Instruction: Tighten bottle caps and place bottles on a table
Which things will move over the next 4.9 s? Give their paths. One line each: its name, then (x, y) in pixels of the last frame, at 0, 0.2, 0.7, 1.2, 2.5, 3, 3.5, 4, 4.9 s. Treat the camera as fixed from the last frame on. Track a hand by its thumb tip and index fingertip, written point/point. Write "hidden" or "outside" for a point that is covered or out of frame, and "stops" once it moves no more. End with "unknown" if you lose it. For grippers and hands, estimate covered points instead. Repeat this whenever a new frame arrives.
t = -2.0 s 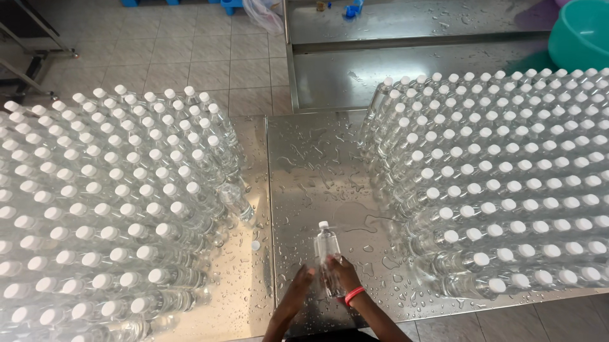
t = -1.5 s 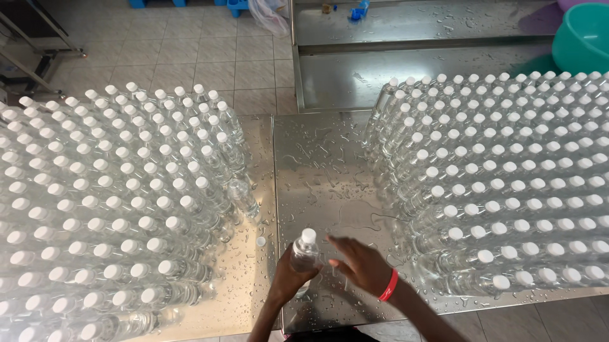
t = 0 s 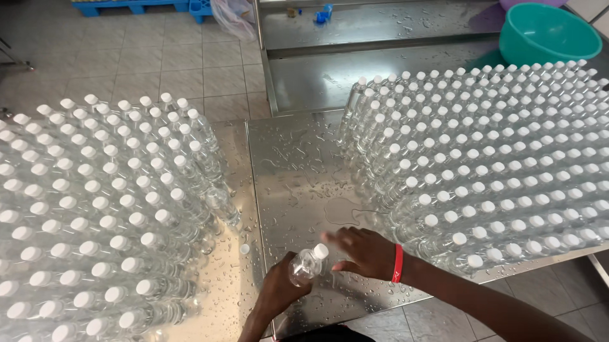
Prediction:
clear bottle with white cap: (306, 266) (312, 270) (313, 295) (324, 289) (418, 256) (414, 253) hidden hidden hidden
clear bottle with white cap: hidden hidden hidden hidden hidden hidden hidden (166, 291) (312, 259)
left hand: (317, 288)/(303, 263) (321, 294)/(313, 266) (324, 325)/(327, 298) (336, 305)/(335, 286) (357, 289)/(345, 256) (328, 308)/(314, 284) (268, 330)/(263, 307) outside (265, 324)/(268, 309)
right hand: (334, 274)/(326, 241) (342, 262)/(326, 255) (328, 309)/(325, 271) (337, 256)/(359, 276) (421, 259)/(432, 257) (417, 268)/(441, 239) (291, 312)/(289, 300) (156, 313)/(159, 278) (308, 260)/(308, 262)

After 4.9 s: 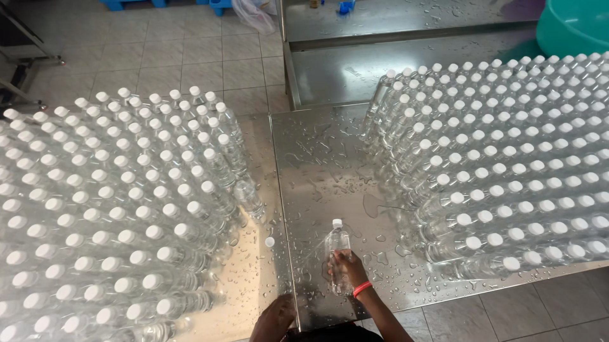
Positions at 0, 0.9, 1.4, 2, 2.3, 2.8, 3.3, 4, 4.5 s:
clear bottle with white cap: (338, 255) (330, 259) (334, 277) (350, 296) (358, 288) (346, 275) (420, 292) hidden hidden
left hand: (292, 317)/(294, 301) (344, 283)/(331, 251) (337, 305)/(337, 276) (352, 329)/(355, 284) (358, 314)/(358, 290) (344, 287)/(356, 271) (429, 315)/(431, 283) (312, 312)/(298, 301) outside
right hand: (334, 255)/(333, 257) (356, 264)/(350, 233) (351, 290)/(352, 256) (361, 304)/(375, 288) (367, 274)/(378, 275) (385, 266)/(388, 284) (443, 303)/(447, 294) (405, 297)/(409, 285) (213, 324)/(207, 282)

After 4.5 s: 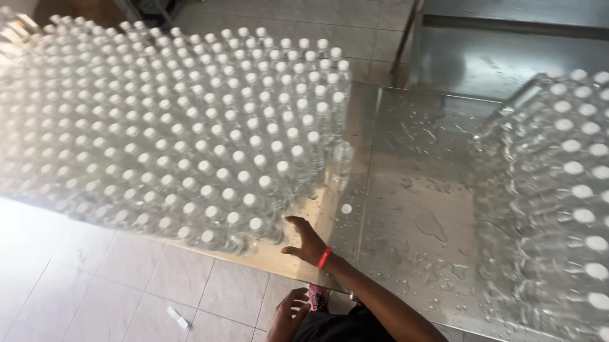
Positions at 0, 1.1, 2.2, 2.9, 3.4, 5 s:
clear bottle with white cap: (267, 231) (383, 242) (387, 280) (402, 269) (412, 266) (508, 88)
left hand: (312, 307)/(311, 294) (395, 267)/(378, 234) (379, 306)/(390, 280) (393, 289)/(404, 264) (400, 271)/(430, 268) unknown
right hand: (278, 255)/(283, 219) (369, 257)/(374, 248) (402, 294)/(410, 280) (436, 265)/(438, 286) (456, 293)/(433, 322) (523, 70)/(541, 50)

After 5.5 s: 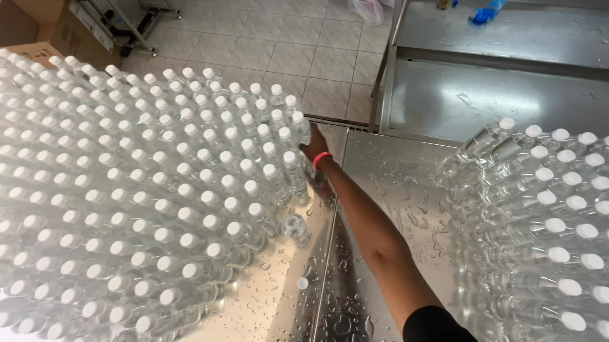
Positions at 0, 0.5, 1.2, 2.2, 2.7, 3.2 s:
clear bottle with white cap: (303, 134) (390, 284) (346, 326) outside outside outside
right hand: (293, 145)/(305, 116) (397, 281)/(385, 274) outside/(353, 319) outside outside outside

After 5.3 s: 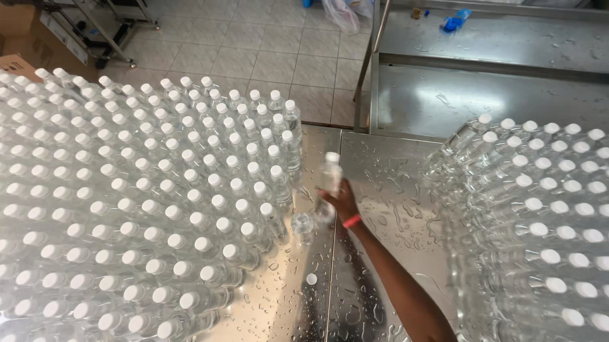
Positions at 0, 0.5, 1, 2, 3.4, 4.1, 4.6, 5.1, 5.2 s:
clear bottle with white cap: (328, 186) (395, 284) (325, 315) outside (354, 322) (445, 209) (463, 169) hidden hidden
clear bottle without cap: (304, 228) (304, 228) (304, 228) (304, 228) (304, 228) (304, 228) (304, 228) (293, 244) (283, 257)
right hand: (317, 194)/(331, 178) (391, 287)/(388, 289) outside/(358, 316) outside outside (456, 196)/(461, 195) (451, 163)/(468, 144) (291, 263)/(298, 229) (299, 276)/(286, 242)

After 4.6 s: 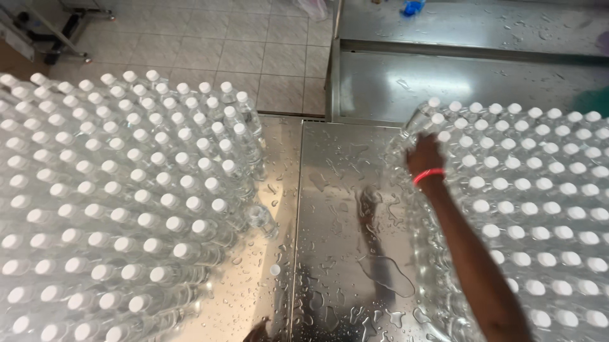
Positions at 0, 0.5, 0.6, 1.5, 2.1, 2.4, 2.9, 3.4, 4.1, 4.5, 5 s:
clear bottle without cap: (263, 221) (254, 241) (244, 255) (226, 273) stops
clear bottle with white cap: hidden hidden hidden (350, 279) (343, 295) (343, 293) (311, 306) (318, 331) outside (322, 339) (339, 332)
left hand: (289, 335)/(270, 311) outside/(239, 333) outside/(234, 335) outside/(246, 337) outside/(277, 330) (314, 341)/(308, 307) (328, 334)/(314, 298) outside/(320, 320) outside outside/(318, 333) outside/(344, 329)
right hand: (405, 150)/(420, 131) (253, 260)/(260, 226) (262, 272)/(247, 239) (348, 288)/(344, 286) (337, 309)/(337, 306) (325, 322)/(347, 299) outside/(330, 314) (334, 332)/outside outside (346, 323)/outside (362, 311)/(377, 340)

